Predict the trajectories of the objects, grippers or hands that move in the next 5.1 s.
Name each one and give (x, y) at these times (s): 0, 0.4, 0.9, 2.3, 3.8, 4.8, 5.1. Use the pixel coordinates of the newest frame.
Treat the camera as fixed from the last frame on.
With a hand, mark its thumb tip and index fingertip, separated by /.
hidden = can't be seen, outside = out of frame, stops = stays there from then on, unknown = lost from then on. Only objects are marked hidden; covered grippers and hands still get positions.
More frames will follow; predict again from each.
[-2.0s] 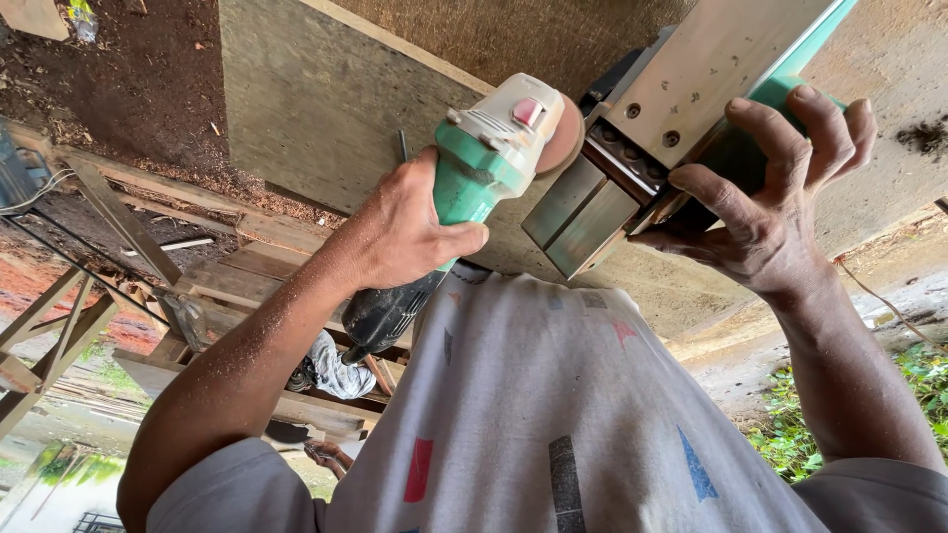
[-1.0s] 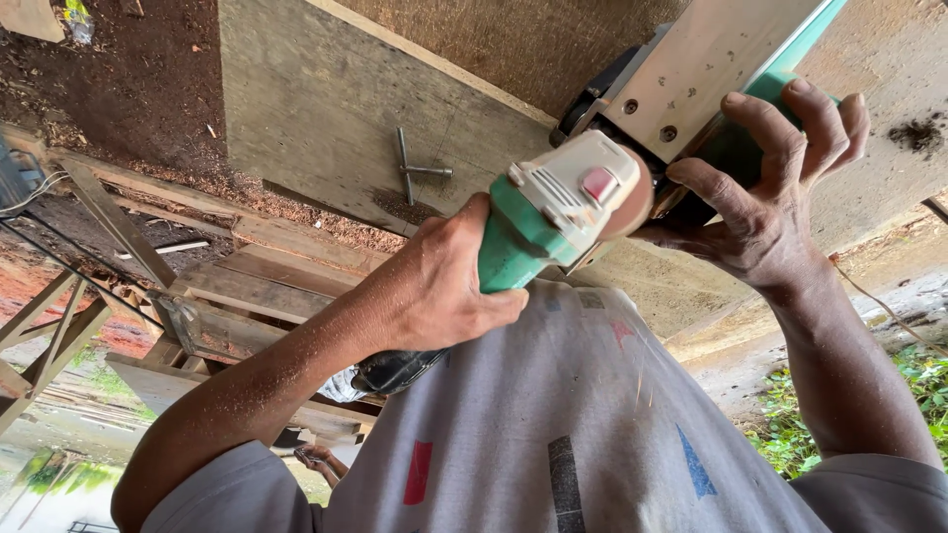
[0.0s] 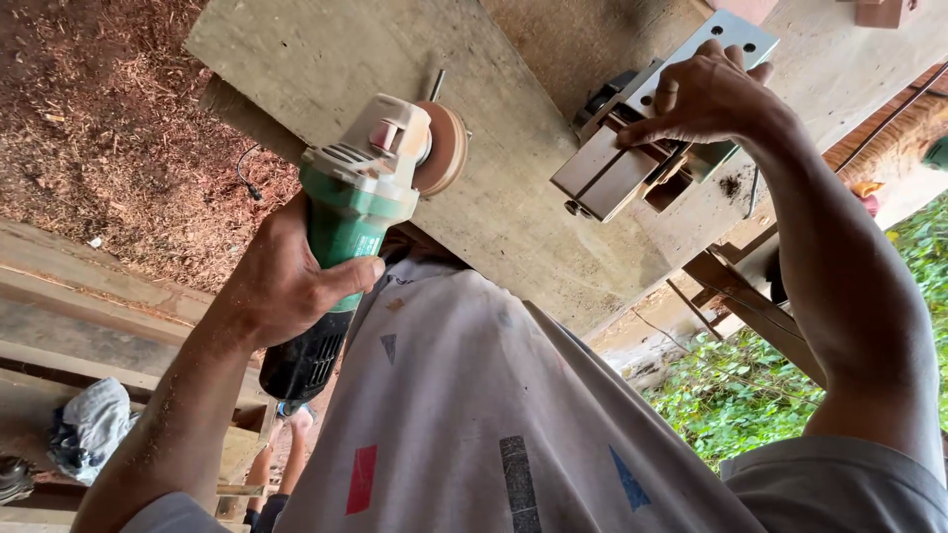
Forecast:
green and white angle grinder: (351, 237) (355, 234) (433, 194) (542, 131) (603, 176) (447, 135) (448, 132)
left hand: (377, 263)/(362, 229) (383, 261)/(373, 214) (458, 219)/(444, 173) (553, 158)/(522, 127) (607, 212)/(582, 172) (468, 162)/(449, 121) (470, 161)/(454, 113)
right hand: (618, 144)/(657, 125) (628, 139)/(660, 124) (702, 143)/(692, 140) (700, 154)/(679, 153) (680, 163)/(677, 150) (622, 145)/(628, 92) (626, 141)/(628, 98)

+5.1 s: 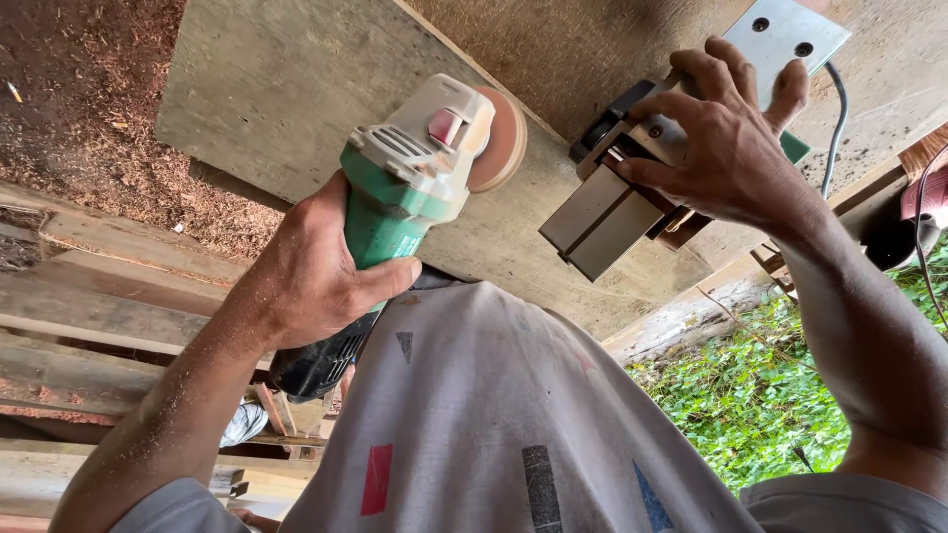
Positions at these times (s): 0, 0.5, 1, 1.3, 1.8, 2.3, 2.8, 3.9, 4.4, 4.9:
green and white angle grinder: (387, 230) (393, 236) (393, 246) (407, 250) (451, 237) (487, 231) (492, 227) (494, 211) (499, 200) (500, 200)
left hand: (409, 263)/(396, 200) (413, 270)/(397, 214) (413, 281)/(396, 225) (425, 284)/(416, 220) (468, 273)/(453, 217) (501, 263)/(477, 220) (508, 260)/(484, 212) (511, 243)/(479, 199) stops
right hand: (625, 173)/(631, 116) (644, 189)/(663, 126) (643, 232)/(648, 165) (668, 239)/(659, 169) (668, 245)/(675, 181) (673, 244)/(677, 190) (679, 229)/(689, 191) (668, 237)/(667, 197) stops

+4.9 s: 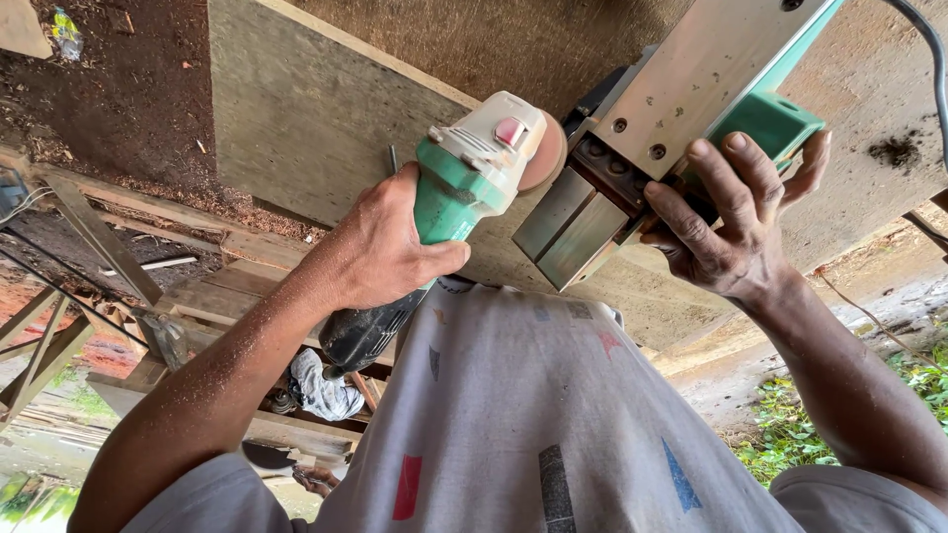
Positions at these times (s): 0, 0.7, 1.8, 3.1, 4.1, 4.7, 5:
green and white angle grinder: (447, 213) (453, 214) (478, 239) (456, 216) (453, 214) (474, 242) (497, 261)
left hand: (455, 247)/(433, 208) (461, 247)/(441, 207) (482, 272)/(467, 227) (463, 248)/(443, 207) (460, 247)/(438, 207) (480, 277)/(467, 228) (498, 303)/(482, 255)
right hand: (651, 243)/(650, 192) (654, 244)/(647, 197) (654, 244)/(669, 185) (692, 197)/(668, 192) (674, 204)/(666, 189) (657, 216)/(668, 188) (643, 229)/(666, 186)

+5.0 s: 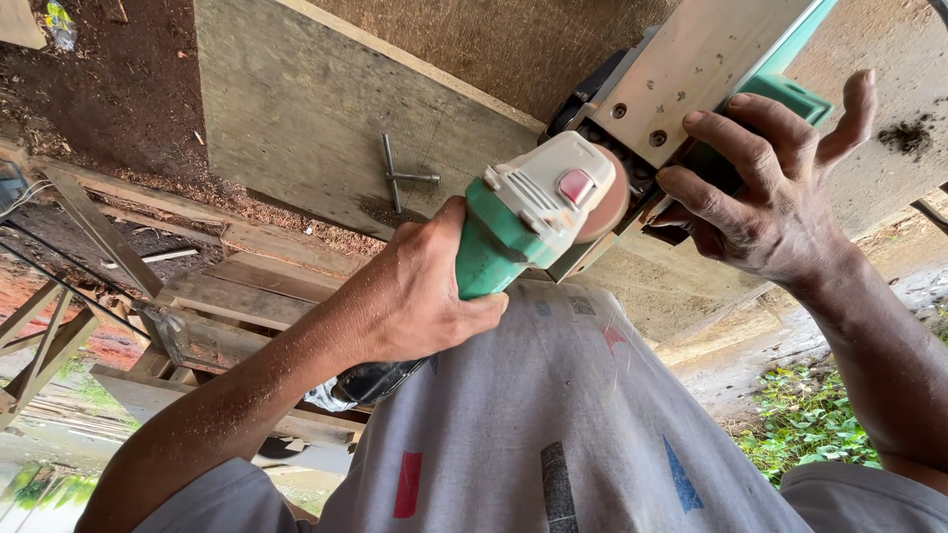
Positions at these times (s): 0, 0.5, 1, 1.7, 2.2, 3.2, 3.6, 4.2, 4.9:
green and white angle grinder: (493, 253) (479, 239) (501, 260) (506, 262) (450, 204) stops
left hand: (495, 296)/(478, 247) (486, 277)/(470, 227) (502, 303)/(480, 252) (507, 303)/(480, 255) (459, 238)/(436, 200) stops
right hand: (643, 220)/(667, 175) (654, 209)/(669, 175) (662, 199)/(669, 175) (649, 204)/(669, 174) (671, 203)/(669, 180) (678, 193)/(670, 182) (665, 201)/(669, 181) (673, 197)/(670, 180) (656, 215)/(669, 181)

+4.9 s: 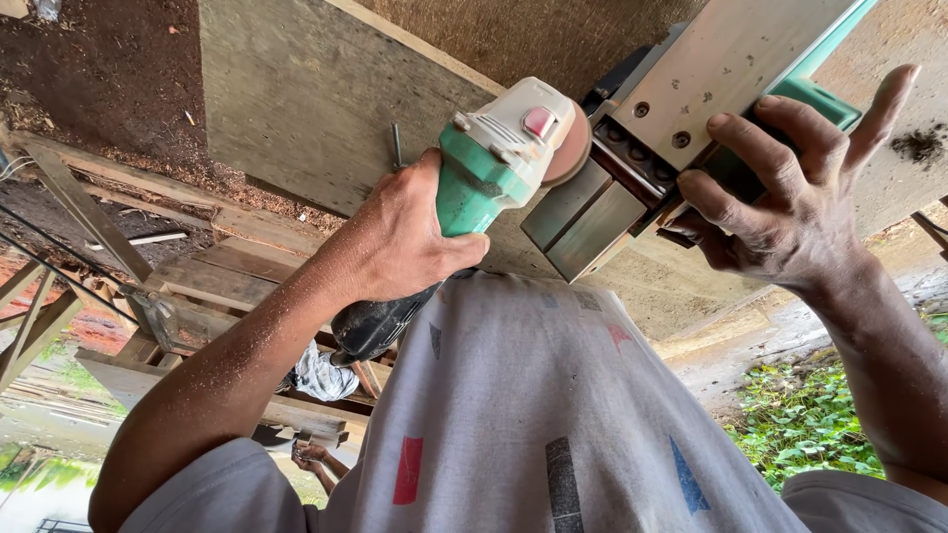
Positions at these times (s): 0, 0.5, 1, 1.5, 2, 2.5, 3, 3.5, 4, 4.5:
green and white angle grinder: (470, 201) (462, 198) (469, 200) (499, 237) (518, 259) (462, 198) (468, 203) (503, 251) (508, 249) (467, 199)
left hand: (476, 236)/(453, 197) (471, 234)/(444, 194) (476, 235)/(451, 197) (499, 276)/(484, 229) (517, 304)/(500, 247) (471, 233)/(448, 190) (475, 238)/(450, 201) (506, 290)/(484, 241) (512, 288)/(493, 234) (473, 235)/(448, 195)

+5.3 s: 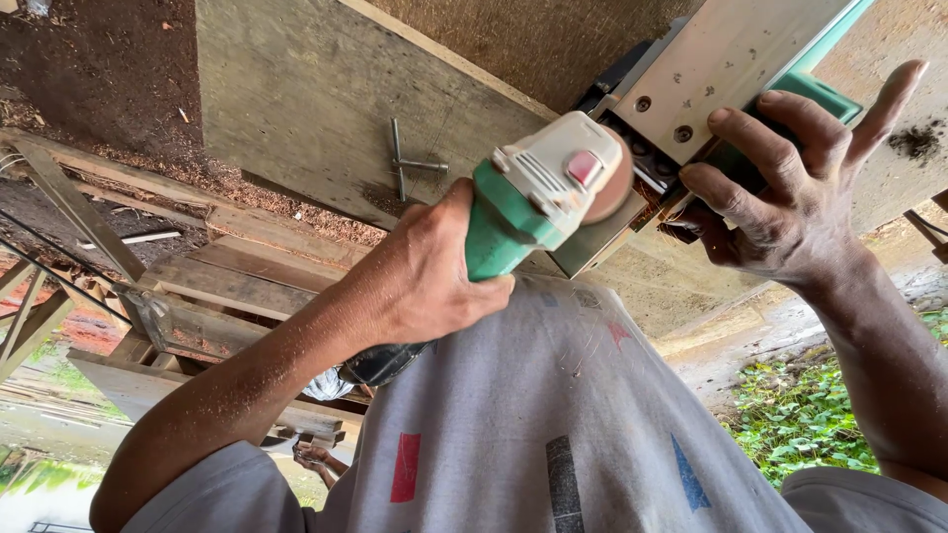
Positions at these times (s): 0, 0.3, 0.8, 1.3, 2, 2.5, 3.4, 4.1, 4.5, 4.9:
green and white angle grinder: (498, 240) (525, 263) (467, 193) (471, 196) (471, 195) (462, 196) (498, 238) (340, 287) (317, 318) (312, 328)
left hand: (504, 277)/(482, 229) (523, 306)/(502, 246) (475, 227)/(450, 189) (477, 230)/(453, 195) (474, 232)/(453, 195) (470, 231)/(447, 193) (500, 276)/(485, 228) (365, 316)/(355, 260) (337, 341)/(326, 309) (333, 350)/(325, 313)
right hand: (667, 210)/(691, 173) (671, 209)/(695, 173) (676, 200)/(691, 175) (678, 202)/(690, 176) (681, 198)/(692, 175) (678, 200)/(691, 175) (676, 214)/(694, 174) (633, 187)/(689, 137) (631, 153)/(692, 120) (629, 140)/(700, 103)

